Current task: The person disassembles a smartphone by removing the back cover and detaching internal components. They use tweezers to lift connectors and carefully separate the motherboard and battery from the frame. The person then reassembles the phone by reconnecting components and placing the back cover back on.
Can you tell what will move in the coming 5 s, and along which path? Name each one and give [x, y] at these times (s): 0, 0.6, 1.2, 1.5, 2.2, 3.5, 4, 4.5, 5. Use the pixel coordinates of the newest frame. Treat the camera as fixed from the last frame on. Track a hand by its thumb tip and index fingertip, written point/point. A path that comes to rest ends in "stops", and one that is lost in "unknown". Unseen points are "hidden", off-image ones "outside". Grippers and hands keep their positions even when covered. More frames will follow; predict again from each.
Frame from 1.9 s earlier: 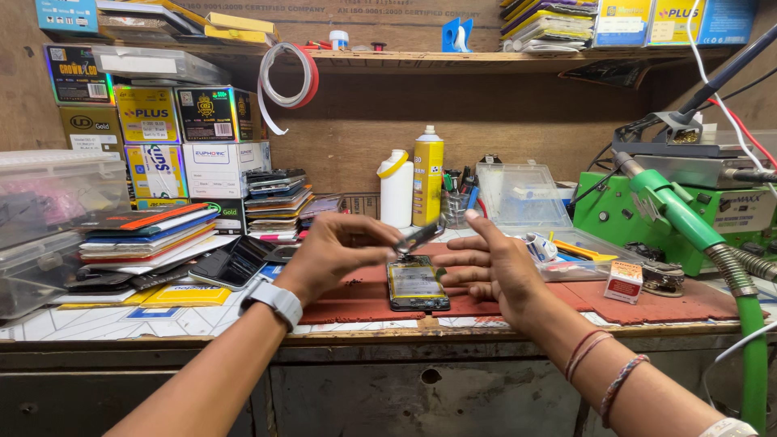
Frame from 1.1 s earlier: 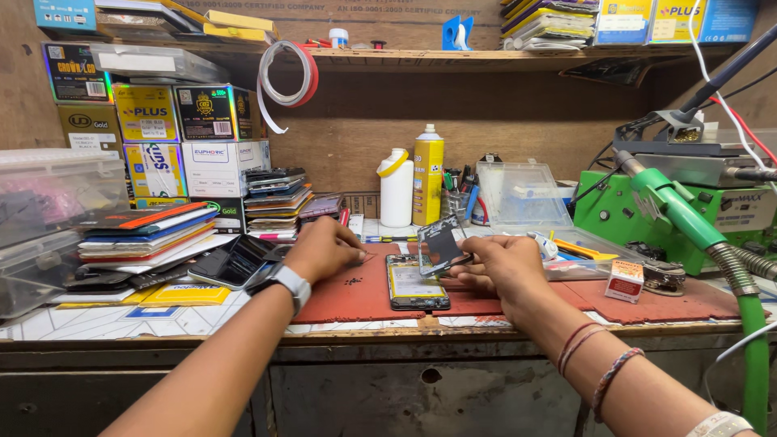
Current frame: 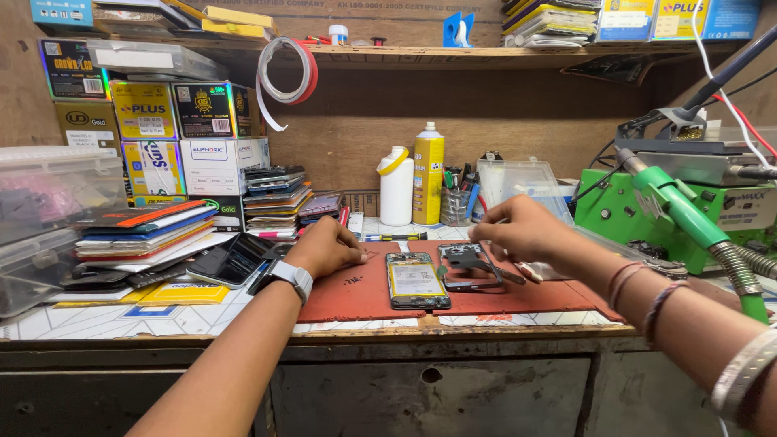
opened smartphone with yellow-edged battery: [415, 280] [415, 280] [415, 280] [415, 280] [417, 284] [413, 235] stops
left hand: [362, 258]/[358, 253] [364, 261]/[354, 255] [400, 213]/[396, 223] [397, 232]/[398, 236] [433, 260]/[414, 248] [371, 197]/[376, 197] [375, 198]/[380, 189] [385, 214]/[383, 186] [385, 217]/[374, 178]
right hand: [475, 234]/[474, 244] [431, 225]/[427, 224] [401, 219]/[400, 226] [417, 236]/[417, 245] [434, 247]/[434, 257] [405, 222]/[404, 226] [395, 222]/[396, 229] [397, 221]/[398, 226] [404, 218]/[411, 217]

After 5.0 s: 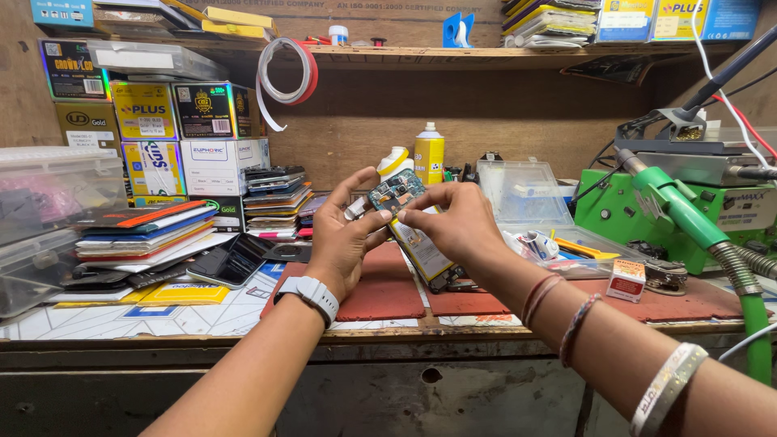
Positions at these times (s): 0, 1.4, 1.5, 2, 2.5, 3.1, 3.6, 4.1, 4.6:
left hand: [387, 215]/[376, 176] [385, 205]/[388, 208] [385, 205]/[388, 208] [383, 209]/[385, 195] [383, 208]/[384, 184] [380, 211]/[389, 183] [380, 213]/[390, 169] stops
right hand: [407, 217]/[413, 216] [417, 229]/[424, 230] [410, 230]/[418, 235] [405, 233]/[406, 243] stops

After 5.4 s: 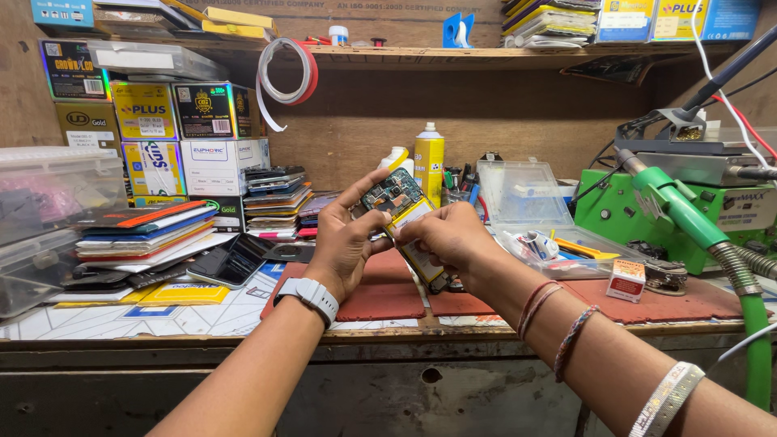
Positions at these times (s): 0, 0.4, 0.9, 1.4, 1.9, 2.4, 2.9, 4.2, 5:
phone mid-frame with black sheet: [456, 285] [456, 285] [456, 285] [456, 285] [456, 285] hidden hidden [468, 254] [424, 202]
opened smartphone with yellow-edged battery: [410, 223] [409, 224] [410, 225] [408, 232] [411, 247] [401, 247] stops
left hand: [386, 215]/[385, 170] [389, 215]/[387, 170] [378, 212]/[386, 171] [384, 215]/[383, 174] [378, 219]/[378, 201] [371, 216]/[380, 201] [372, 214]/[381, 202] [364, 224]/[370, 211] [343, 191]/[375, 204]
right hand: [399, 233]/[407, 241] [398, 233]/[406, 243] [399, 235]/[407, 245] [419, 227]/[417, 239] [473, 245]/[476, 234] [397, 252]/[392, 242] [404, 256]/[400, 248] [501, 248]/[494, 240] [446, 231]/[438, 226]

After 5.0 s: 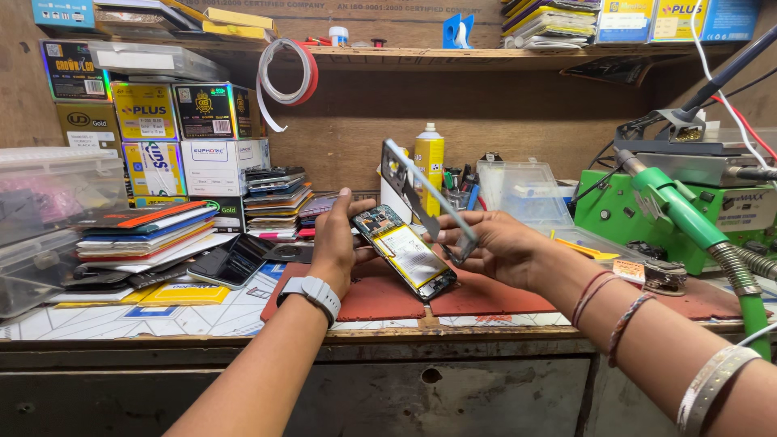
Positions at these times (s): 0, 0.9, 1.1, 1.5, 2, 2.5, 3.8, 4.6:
phone mid-frame with black sheet: [425, 200] [405, 226] [433, 181] [388, 239] [397, 253] [383, 244] [407, 258] [408, 283]
opened smartphone with yellow-edged battery: [404, 251] [407, 261] [405, 255] [389, 256] [405, 267] [400, 266] [422, 257] [427, 258]
left hand: [344, 189]/[376, 203] [357, 201]/[378, 210] [342, 193]/[376, 209] [364, 206]/[380, 206] [357, 206]/[377, 209] [356, 204]/[377, 207] [364, 207]/[384, 217] [377, 214]/[376, 213]
right hand: [447, 230]/[439, 225] [441, 223]/[434, 224] [450, 206]/[450, 197] [398, 288]/[400, 265] [411, 250]/[409, 242] [388, 262]/[384, 253] [439, 235]/[426, 241] [436, 248]/[424, 245]

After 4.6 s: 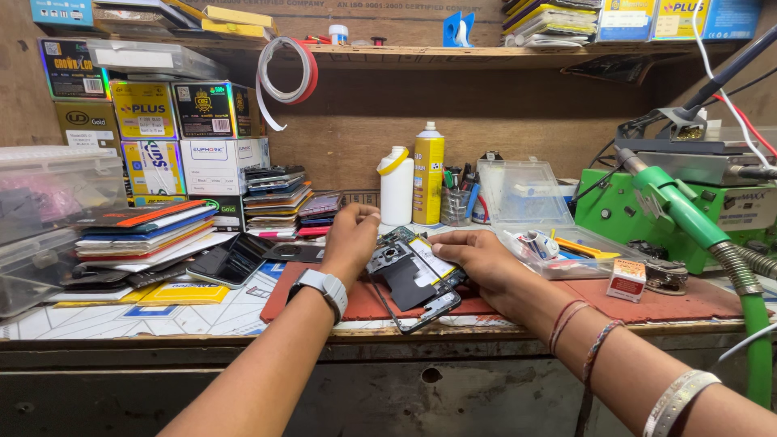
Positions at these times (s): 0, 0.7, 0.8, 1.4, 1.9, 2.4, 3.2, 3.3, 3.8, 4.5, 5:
phone mid-frame with black sheet: [408, 283] [414, 299] [408, 301] [396, 304] [384, 303] [379, 299] [373, 232] [368, 227] [392, 234] [457, 216] [471, 224]
opened smartphone with yellow-edged battery: [427, 259] [426, 255] [427, 258] [432, 266] [433, 267] [441, 268] [444, 275] [443, 275] [443, 283] stops
left hand: [377, 215]/[376, 213] [442, 276]/[396, 233] [435, 277]/[393, 233] [427, 288]/[385, 232] [421, 277]/[379, 236] [418, 280]/[384, 242] [370, 185]/[367, 205] [361, 182]/[365, 205] [387, 186]/[381, 200] [370, 282]/[370, 278] [361, 283]/[364, 275]
right hand: [436, 248]/[424, 246] [437, 250]/[430, 243] [437, 250]/[428, 246] [446, 259]/[437, 251] [451, 257]/[440, 251] [458, 254]/[450, 249] [462, 268]/[459, 266] [461, 268]/[460, 267] [448, 243]/[448, 244] [457, 199]/[445, 215] [478, 209]/[460, 212]

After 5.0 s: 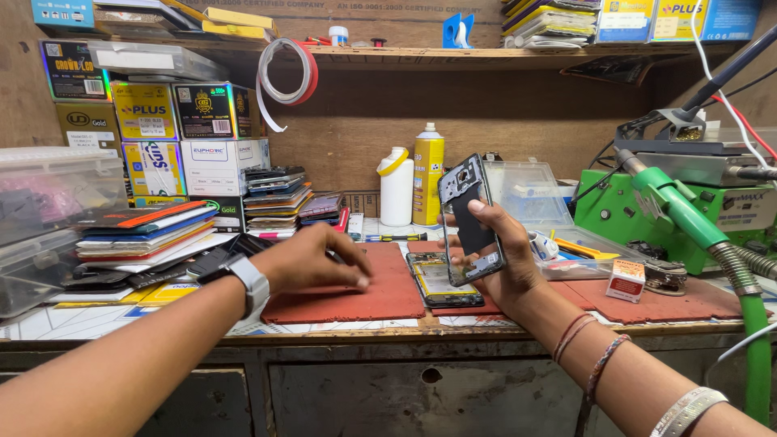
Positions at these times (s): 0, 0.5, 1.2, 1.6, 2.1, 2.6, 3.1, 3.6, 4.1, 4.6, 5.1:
black phone back cover: [334, 255] [334, 255] [334, 255] [334, 255] [334, 255] [334, 255] [334, 255] [324, 256] [324, 255] [319, 256] [310, 268]
cluster of tiny black screws: hidden [354, 279] hidden hidden hidden hidden hidden [320, 270] [320, 270] hidden hidden
left hand: [359, 280]/[363, 272] [362, 268]/[370, 254] [332, 283]/[349, 266] [329, 269]/[342, 257] [332, 276]/[339, 266] [331, 279]/[338, 266] [319, 282]/[326, 262] [294, 268]/[320, 236] [291, 262]/[327, 240] [278, 250]/[342, 248] [311, 248]/[342, 243]
right hand: [477, 205]/[459, 208] [481, 203]/[454, 218] [480, 204]/[452, 221] [481, 203]/[455, 219] [481, 202]/[458, 217] [481, 203]/[454, 222] [483, 202]/[456, 220] [482, 205]/[454, 224] [486, 208]/[462, 221] [486, 206]/[460, 222] [485, 204]/[461, 215]

